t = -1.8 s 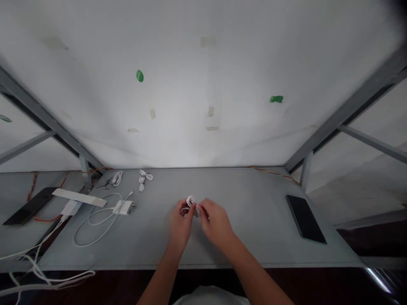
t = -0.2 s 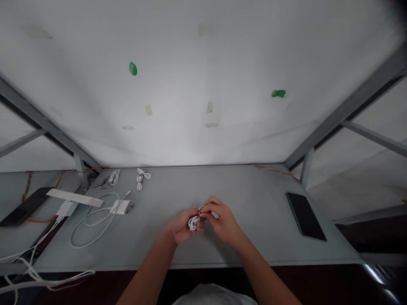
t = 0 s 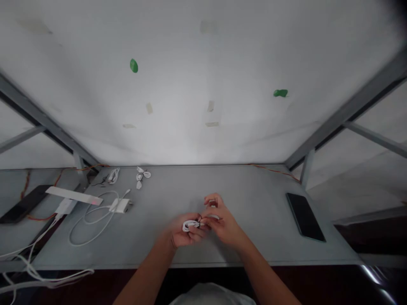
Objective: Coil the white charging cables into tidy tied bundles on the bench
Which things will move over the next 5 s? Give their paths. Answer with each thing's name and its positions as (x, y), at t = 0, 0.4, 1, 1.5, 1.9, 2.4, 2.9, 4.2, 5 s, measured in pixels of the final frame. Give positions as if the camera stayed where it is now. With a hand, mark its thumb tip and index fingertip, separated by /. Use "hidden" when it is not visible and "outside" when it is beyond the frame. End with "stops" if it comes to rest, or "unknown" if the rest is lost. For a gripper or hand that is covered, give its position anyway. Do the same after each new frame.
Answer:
white charging cable: (191, 225) (183, 210) (202, 205) (232, 183) (237, 182) stops
white charging cable: (144, 172) (144, 172) (144, 172) (140, 171) (170, 180) (198, 196) (196, 210) (183, 196) (215, 189)
black twist tie: (200, 221) (237, 206) (264, 221) stops
black twist tie: hidden hidden hidden hidden hidden (196, 197) (197, 205) (204, 217) (232, 224)
left hand: (204, 219)/(200, 218) (188, 207)/(192, 199) (207, 214)/(207, 210) (153, 175)/(149, 171) (172, 185)/(174, 185) (201, 206)/(194, 198) (206, 217)/(200, 198) (186, 193)/(189, 201) (171, 187)/(168, 181)
right hand: (202, 217)/(201, 224) (243, 202)/(243, 207) (205, 203)/(203, 197) (237, 190)/(237, 188) (209, 197)/(208, 200) (201, 195)/(201, 201) (199, 199)/(202, 209) (212, 220)/(211, 228) (220, 197)/(217, 196)

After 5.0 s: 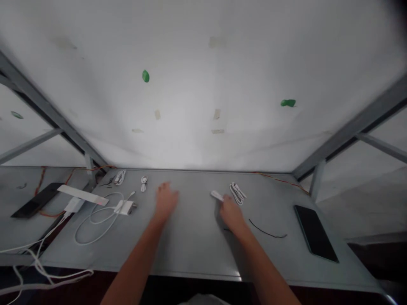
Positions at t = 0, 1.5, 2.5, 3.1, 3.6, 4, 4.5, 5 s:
white charging cable: (218, 197) (231, 194) stops
white charging cable: (144, 184) (201, 218) (203, 220) (180, 204) (187, 209) (199, 219) (199, 220) (194, 212)
black twist tie: (227, 230) (227, 230) (227, 230) (255, 237) (270, 240) (267, 236) stops
black twist tie: (144, 184) hidden hidden (224, 225) (244, 219) (248, 220) stops
left hand: (175, 192)/(172, 185) (207, 229)/(205, 208) (206, 228)/(205, 215) (184, 204)/(186, 204) (186, 207)/(191, 207) (200, 216)/(202, 207) (199, 215)/(202, 209) (156, 200)/(154, 204)

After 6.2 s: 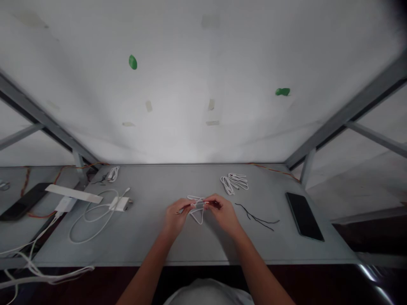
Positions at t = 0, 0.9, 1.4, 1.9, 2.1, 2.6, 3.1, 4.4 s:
white charging cable: (197, 208) (192, 209) (202, 204) (204, 210) (190, 207) (190, 195) (202, 197) hidden
black twist tie: (244, 208) (244, 208) (244, 208) (244, 208) (245, 210) (235, 211) (199, 191) (195, 200)
left hand: (194, 204)/(197, 204) (161, 204)/(162, 206) (197, 201)/(200, 201) (197, 205)/(200, 216) (184, 203)/(187, 214) (185, 195)/(187, 191) (195, 196)/(195, 200) (194, 201)/(195, 204)
right hand: (205, 205)/(204, 203) (223, 210)/(225, 210) (202, 199)/(200, 202) (216, 202)/(216, 205) (250, 218)/(251, 220) (242, 218)/(237, 219) (200, 201)/(199, 203) (203, 209)/(194, 208)

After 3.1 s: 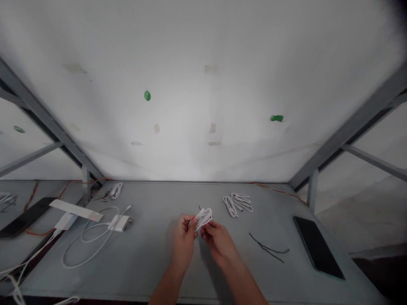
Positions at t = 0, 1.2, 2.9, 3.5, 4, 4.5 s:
white charging cable: (203, 219) hidden (197, 236) (197, 237) (198, 224) (196, 233)
black twist tie: (200, 212) (196, 221) (197, 235) (198, 235) (199, 223) (197, 233)
left hand: (197, 217)/(197, 221) (195, 223)/(197, 227) (196, 230)/(198, 235) (201, 236)/(201, 236) (196, 239)/(200, 247) (200, 232)/(201, 236)
right hand: (201, 223)/(200, 225) (205, 233)/(195, 230) (206, 239)/(196, 239) (205, 236)/(199, 238) (203, 225)/(202, 227) (202, 231)/(201, 233)

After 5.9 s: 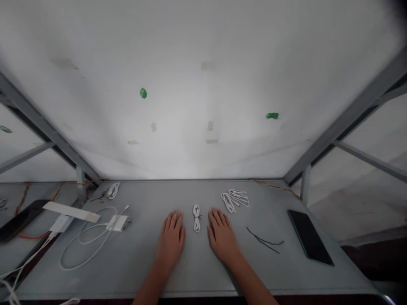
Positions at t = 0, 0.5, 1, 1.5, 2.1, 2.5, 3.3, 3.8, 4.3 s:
white charging cable: (228, 202) (228, 202) (228, 202) (228, 202) (222, 201) (201, 211) (192, 217) (187, 211) (186, 220)
white charging cable: (196, 218) (196, 218) (196, 218) (196, 218) (154, 203) (139, 208) stops
left hand: (182, 227)/(182, 214) (182, 227)/(183, 213) (182, 227)/(183, 214) (180, 230)/(185, 214) (165, 218)/(168, 209) (186, 226)/(190, 213) (195, 212)/(194, 216) (187, 209)/(189, 212) (185, 213)/(184, 210)
right hand: (210, 227)/(208, 213) (211, 227)/(208, 213) (211, 227)/(208, 213) (214, 226)/(209, 213) (224, 208)/(220, 205) (201, 212)/(200, 213) (207, 227)/(203, 214) (198, 226)/(194, 218) (198, 223)/(200, 226)

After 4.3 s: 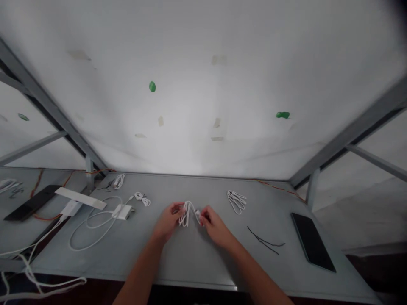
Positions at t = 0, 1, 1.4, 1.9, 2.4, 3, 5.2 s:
white charging cable: (188, 213) (192, 205) (193, 222) (194, 225) (191, 215) (193, 215) (201, 213)
left hand: (187, 207)/(186, 204) (111, 194)/(107, 195) (176, 211)/(172, 207) (180, 215)/(178, 216) (139, 200)/(143, 205) (154, 205)/(153, 203) (197, 207)/(200, 207)
right hand: (199, 217)/(201, 220) (308, 195)/(300, 197) (217, 213)/(217, 209) (204, 211)/(208, 215) (246, 206)/(246, 208) (248, 206)/(244, 206) (201, 207)/(200, 209)

